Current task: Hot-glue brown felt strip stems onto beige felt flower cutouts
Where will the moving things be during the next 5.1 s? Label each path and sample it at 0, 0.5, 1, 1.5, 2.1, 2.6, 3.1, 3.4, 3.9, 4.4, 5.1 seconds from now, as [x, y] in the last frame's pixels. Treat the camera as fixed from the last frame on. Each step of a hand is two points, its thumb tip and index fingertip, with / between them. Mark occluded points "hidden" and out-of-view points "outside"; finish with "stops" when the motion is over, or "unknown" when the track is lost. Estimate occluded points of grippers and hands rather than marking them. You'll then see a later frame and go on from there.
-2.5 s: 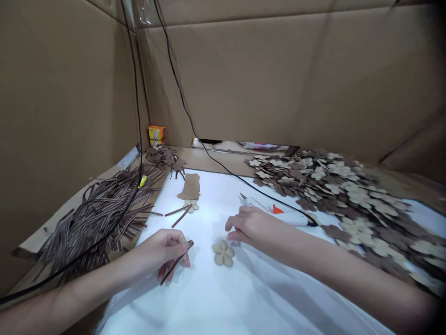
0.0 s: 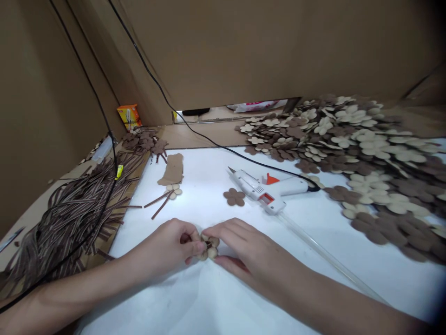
folded brown felt strip: [194, 250] [195, 250] [191, 254] [187, 261] stops
left hand: [206, 246]/[197, 257] [207, 243]/[199, 256] [205, 245]/[198, 255] [203, 244]/[194, 257] [203, 241]/[191, 257] [197, 244]/[191, 257] [199, 244]/[189, 254] [197, 247]/[190, 256] [195, 244]/[192, 254] [198, 248]/[190, 255] [198, 246]/[191, 256]
right hand: [217, 257]/[202, 243] [222, 257]/[209, 241] [230, 251]/[211, 247] [233, 260]/[211, 247] [229, 264]/[208, 245] [229, 268]/[208, 245] [228, 276]/[205, 249] [229, 271]/[206, 245] [235, 252]/[208, 239] [222, 247]/[206, 240] [226, 246]/[208, 245]

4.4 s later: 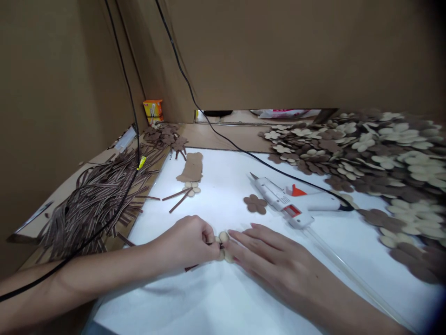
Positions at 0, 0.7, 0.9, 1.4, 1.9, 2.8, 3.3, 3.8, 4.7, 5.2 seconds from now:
folded brown felt strip: [203, 259] [204, 259] [205, 259] [204, 258] [206, 264] [209, 256] [207, 267] [211, 261] [210, 271] [218, 278]
left hand: [215, 249]/[207, 255] [215, 247]/[207, 256] [215, 247]/[206, 257] [216, 248]/[209, 259] [216, 248]/[203, 255] [204, 264]/[233, 253] [201, 268]/[231, 257] [198, 271]/[225, 257] [200, 252]/[226, 242] [200, 254]/[221, 245]
right hand: [244, 253]/[226, 243] [248, 252]/[227, 248] [249, 257]/[226, 250] [248, 248]/[231, 250] [244, 251]/[229, 250] [247, 252]/[230, 244] [245, 253]/[223, 246] [245, 260]/[223, 239] [233, 262]/[213, 242] [237, 265]/[219, 250]

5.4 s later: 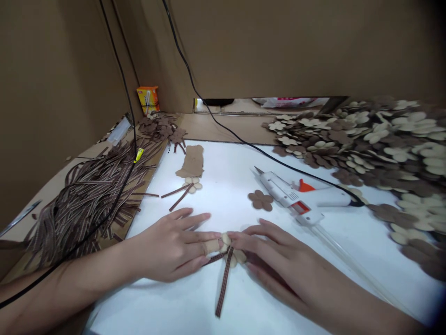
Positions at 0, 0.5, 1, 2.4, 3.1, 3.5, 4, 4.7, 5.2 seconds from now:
folded brown felt strip: [225, 279] [221, 276] [217, 274] [210, 269] [214, 274] [211, 274] [213, 274] [213, 271] [213, 266]
left hand: [203, 257]/[226, 244] [209, 266]/[209, 270] [209, 263]/[208, 267] [214, 304]/[238, 259] [219, 303]/[241, 259] [224, 297]/[241, 261] [219, 294]/[240, 263] [217, 286]/[235, 261] [215, 283]/[234, 260]
right hand: [251, 261]/[232, 243] [257, 262]/[229, 248] [260, 257]/[233, 240] [257, 280]/[230, 253] [253, 270]/[230, 252] [259, 286]/[229, 253] [263, 280]/[234, 255] [256, 274]/[231, 255] [261, 275]/[232, 257]

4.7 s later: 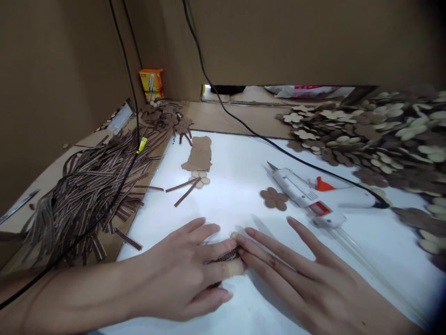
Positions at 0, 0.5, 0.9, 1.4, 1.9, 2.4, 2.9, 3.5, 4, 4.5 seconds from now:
beige felt flower with brown back: [237, 251] [237, 250] [236, 249] [238, 250] [239, 250] [236, 249] [237, 263] [249, 245] [233, 236] [228, 236]
folded brown felt strip: [222, 274] [222, 269] [223, 263] [223, 261] [224, 259] [218, 271] [223, 272] [216, 267] [203, 253] [197, 253]
left hand: [228, 292]/[247, 265] [226, 289]/[246, 264] [224, 283]/[247, 262] [222, 281]/[249, 261] [222, 279]/[251, 262] [215, 243]/[224, 245] [226, 273]/[229, 252] [240, 230]/[248, 252] [223, 219]/[234, 235] [223, 220]/[231, 237]
right hand: [271, 280]/[242, 257] [277, 283]/[243, 260] [280, 282]/[242, 258] [282, 282]/[243, 257] [303, 274]/[261, 261] [276, 262]/[255, 238] [254, 261]/[239, 260] unknown

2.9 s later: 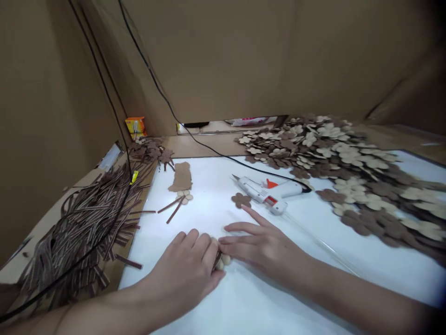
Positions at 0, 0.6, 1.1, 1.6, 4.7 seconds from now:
beige felt flower with brown back: [221, 255] [219, 230] [208, 227] [205, 228] hidden
folded brown felt strip: [213, 267] [200, 250] [190, 243] [187, 245] hidden
left hand: [216, 267]/[216, 251] [211, 222]/[222, 238] [201, 217]/[211, 229] [201, 218]/[210, 232] [156, 154]/[148, 140]
right hand: [231, 249]/[222, 252] [279, 200]/[281, 211] [283, 227]/[276, 236] [257, 291]/[262, 302] unknown

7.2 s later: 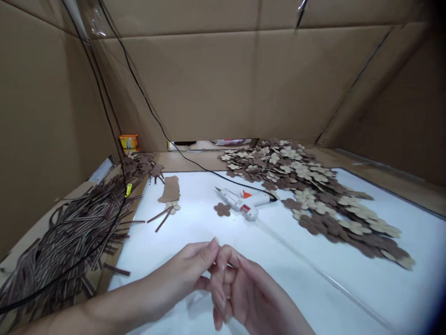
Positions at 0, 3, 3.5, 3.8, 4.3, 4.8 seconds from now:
left hand: [218, 236]/[231, 272] [171, 257]/[183, 242] [122, 217]/[114, 222] unknown

